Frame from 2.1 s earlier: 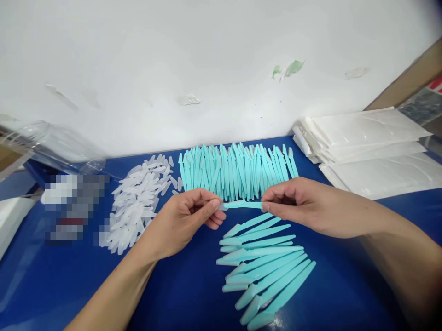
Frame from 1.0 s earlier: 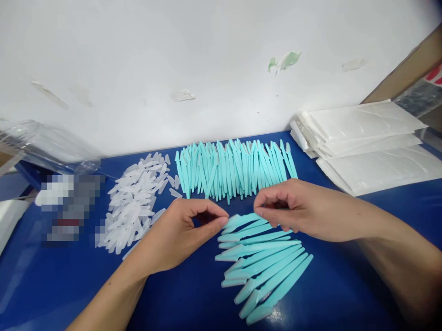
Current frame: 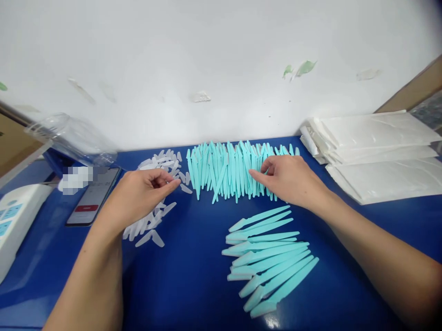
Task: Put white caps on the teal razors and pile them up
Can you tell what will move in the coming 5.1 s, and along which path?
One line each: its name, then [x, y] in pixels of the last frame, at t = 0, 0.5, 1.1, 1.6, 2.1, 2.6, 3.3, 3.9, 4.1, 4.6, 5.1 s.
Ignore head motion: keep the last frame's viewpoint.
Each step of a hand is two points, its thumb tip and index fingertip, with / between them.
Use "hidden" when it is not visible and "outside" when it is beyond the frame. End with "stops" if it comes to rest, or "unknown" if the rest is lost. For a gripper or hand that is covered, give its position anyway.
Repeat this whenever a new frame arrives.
teal razor: hidden [260, 174] [256, 190] [249, 193] [254, 200] [263, 240] hidden hidden hidden hidden hidden
white translucent cap: hidden [173, 207] [210, 194] [218, 191] [232, 198] [240, 241] hidden hidden hidden hidden hidden
teal razor: hidden hidden hidden hidden hidden hidden [258, 168] [253, 201] [252, 203] [254, 199] [262, 225]
white translucent cap: hidden hidden hidden hidden hidden hidden hidden [195, 192] [212, 194] [227, 197] [243, 229]
left hand: [182, 183]/[172, 191] [174, 210]/[169, 213] [209, 187]/[201, 189] [216, 190]/[206, 193] [232, 199]/[223, 202] [241, 241]/[235, 249] [179, 191]/[182, 188] [201, 193]/[202, 189] [212, 191]/[205, 193] [227, 195]/[216, 198] [242, 227]/[238, 234]
right hand: [252, 174]/[265, 181] [253, 178]/[259, 181] [266, 199]/[266, 199] [265, 195]/[269, 204] [260, 204]/[263, 212] [272, 242]/[284, 247] [257, 174]/[263, 180] [264, 207]/[266, 211] [266, 209]/[267, 214] [269, 209]/[270, 213] [270, 224]/[288, 239]

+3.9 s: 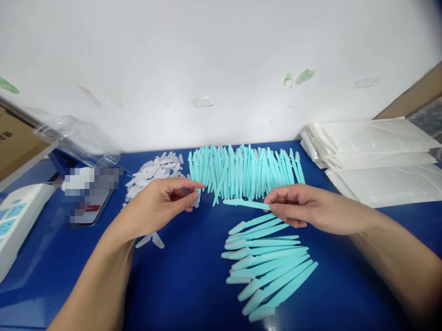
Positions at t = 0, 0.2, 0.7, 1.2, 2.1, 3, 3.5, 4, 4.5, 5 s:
teal razor: [253, 204] [253, 206] [254, 202] [262, 228] hidden hidden hidden hidden hidden hidden
white translucent cap: [196, 194] [213, 196] [228, 200] [243, 232] hidden hidden hidden hidden hidden hidden
teal razor: hidden hidden hidden hidden [258, 178] [251, 204] [247, 206] [263, 248] [266, 237] hidden
white translucent cap: hidden hidden hidden hidden hidden [206, 193] [222, 207] [240, 235] [245, 236] hidden
left hand: [202, 196]/[203, 192] [213, 193]/[206, 195] [227, 197]/[216, 201] [242, 230]/[238, 237] [178, 188]/[171, 192] [200, 194]/[201, 197] [219, 205]/[220, 208] [240, 227]/[237, 239] [244, 232]/[241, 239] [287, 309]/[293, 254]
right hand: [264, 210]/[266, 214] [265, 212]/[267, 218] [269, 212]/[270, 217] [269, 227]/[288, 243] [253, 179]/[259, 183] [261, 207]/[260, 213] [260, 212]/[260, 217] [263, 224]/[287, 240] [265, 235]/[266, 227] [281, 186]/[289, 194]

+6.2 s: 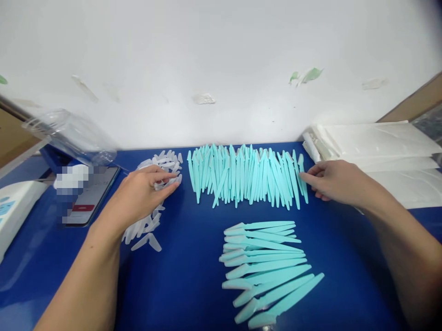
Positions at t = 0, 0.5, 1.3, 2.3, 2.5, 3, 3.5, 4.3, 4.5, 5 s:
teal razor: [304, 178] [310, 176] [314, 175] [312, 175] stops
teal razor: hidden hidden hidden [290, 188] [266, 226] [267, 223] [268, 237] hidden hidden hidden
white translucent cap: hidden hidden [177, 181] [188, 186] [209, 193] [230, 209] [244, 236] hidden hidden hidden
left hand: [180, 183]/[179, 179] [182, 182]/[180, 178] [181, 183]/[179, 182] [195, 184]/[196, 174] [206, 186]/[200, 189] [227, 202]/[217, 207] [243, 241]/[241, 251] [182, 175]/[169, 189] [172, 180]/[162, 189] [175, 182]/[170, 184]
right hand: [303, 177]/[306, 184] [311, 177]/[313, 180] [308, 177]/[316, 180] [283, 195]/[293, 198] [272, 238]/[273, 237] [270, 234]/[280, 242] [274, 239]/[284, 251] [279, 181]/[288, 188] [279, 182]/[285, 188] [276, 181]/[282, 185]

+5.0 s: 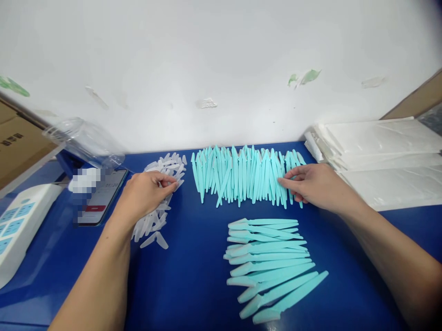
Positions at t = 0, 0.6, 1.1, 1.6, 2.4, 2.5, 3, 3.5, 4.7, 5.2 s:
teal razor: hidden [291, 179] [259, 210] [257, 214] [261, 232] [263, 236] hidden hidden hidden hidden
white translucent cap: hidden [170, 175] [216, 208] [222, 207] [244, 234] [247, 238] hidden hidden hidden hidden
teal razor: hidden hidden hidden hidden hidden hidden hidden hidden [272, 163] [259, 206]
white translucent cap: hidden hidden hidden hidden [181, 189] [181, 189] [181, 189] [182, 190] [192, 192] [227, 196]
left hand: [180, 183]/[175, 185] [176, 175]/[173, 179] [217, 203]/[215, 206] [224, 204]/[219, 208] [245, 235]/[241, 239] [245, 241]/[243, 245] [181, 180]/[173, 185] [186, 192]/[179, 194] [196, 190]/[193, 187] [223, 193]/[216, 196]
right hand: [278, 181]/[284, 185] [283, 177]/[286, 181] [263, 217]/[264, 220] [264, 223]/[265, 228] [262, 231]/[269, 244] [263, 234]/[269, 247] [260, 182]/[273, 192] [265, 181]/[269, 181] [268, 174]/[276, 176] [262, 210]/[275, 221]

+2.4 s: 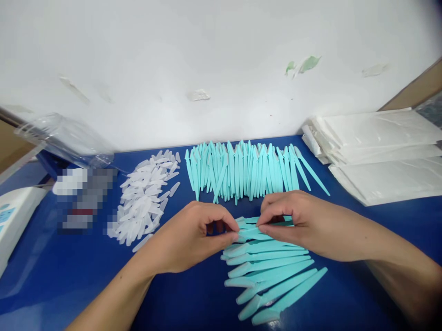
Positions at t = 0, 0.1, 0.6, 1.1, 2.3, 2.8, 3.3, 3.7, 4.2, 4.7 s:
teal razor: hidden hidden hidden hidden [269, 158] [257, 204] [255, 212] [253, 214] [257, 211] [253, 219]
white translucent cap: [174, 188] [174, 188] [174, 188] [176, 189] [185, 192] [222, 195] [232, 208] [231, 211] [226, 206] [241, 219]
left hand: [242, 235]/[238, 240] [243, 242]/[241, 246] [173, 179]/[166, 185] [179, 191]/[173, 194] [189, 189]/[186, 187] [218, 192]/[211, 195] [233, 204]/[226, 207] [241, 215]/[238, 213] [225, 200]/[220, 209] [242, 212]/[239, 225]
right hand: [260, 230]/[267, 243] [261, 234]/[267, 246] [256, 179]/[270, 189] [261, 177]/[266, 177] [265, 170]/[273, 172] [259, 209]/[272, 220] [260, 216]/[275, 227] [258, 220]/[275, 232] [264, 218]/[290, 225] [257, 221]/[267, 234]

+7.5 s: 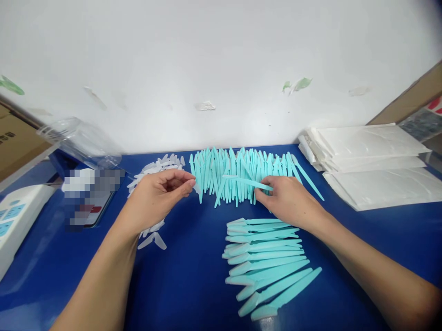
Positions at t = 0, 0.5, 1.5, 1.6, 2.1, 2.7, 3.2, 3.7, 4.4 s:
teal razor: [253, 183] [249, 182] [248, 193] [249, 193] [248, 193] [261, 228] hidden hidden hidden
white translucent cap: [195, 187] [207, 186] [225, 190] [223, 190] [219, 189] [241, 230] hidden hidden hidden
teal razor: hidden hidden hidden hidden hidden hidden hidden [256, 182] [256, 200]
left hand: [196, 183]/[192, 183] [203, 179]/[199, 181] [223, 193]/[221, 190] [222, 195]/[221, 190] [219, 187]/[211, 199] [238, 232]/[234, 239] [195, 181]/[184, 192] [170, 191]/[165, 193] [178, 203]/[169, 206]
right hand: [257, 191]/[261, 197] [259, 184]/[264, 200] [258, 200]/[271, 214] [258, 201]/[270, 214] [259, 200]/[268, 216] [267, 230]/[276, 238] [261, 181]/[269, 184] [263, 192]/[268, 192] [266, 205]/[259, 206]

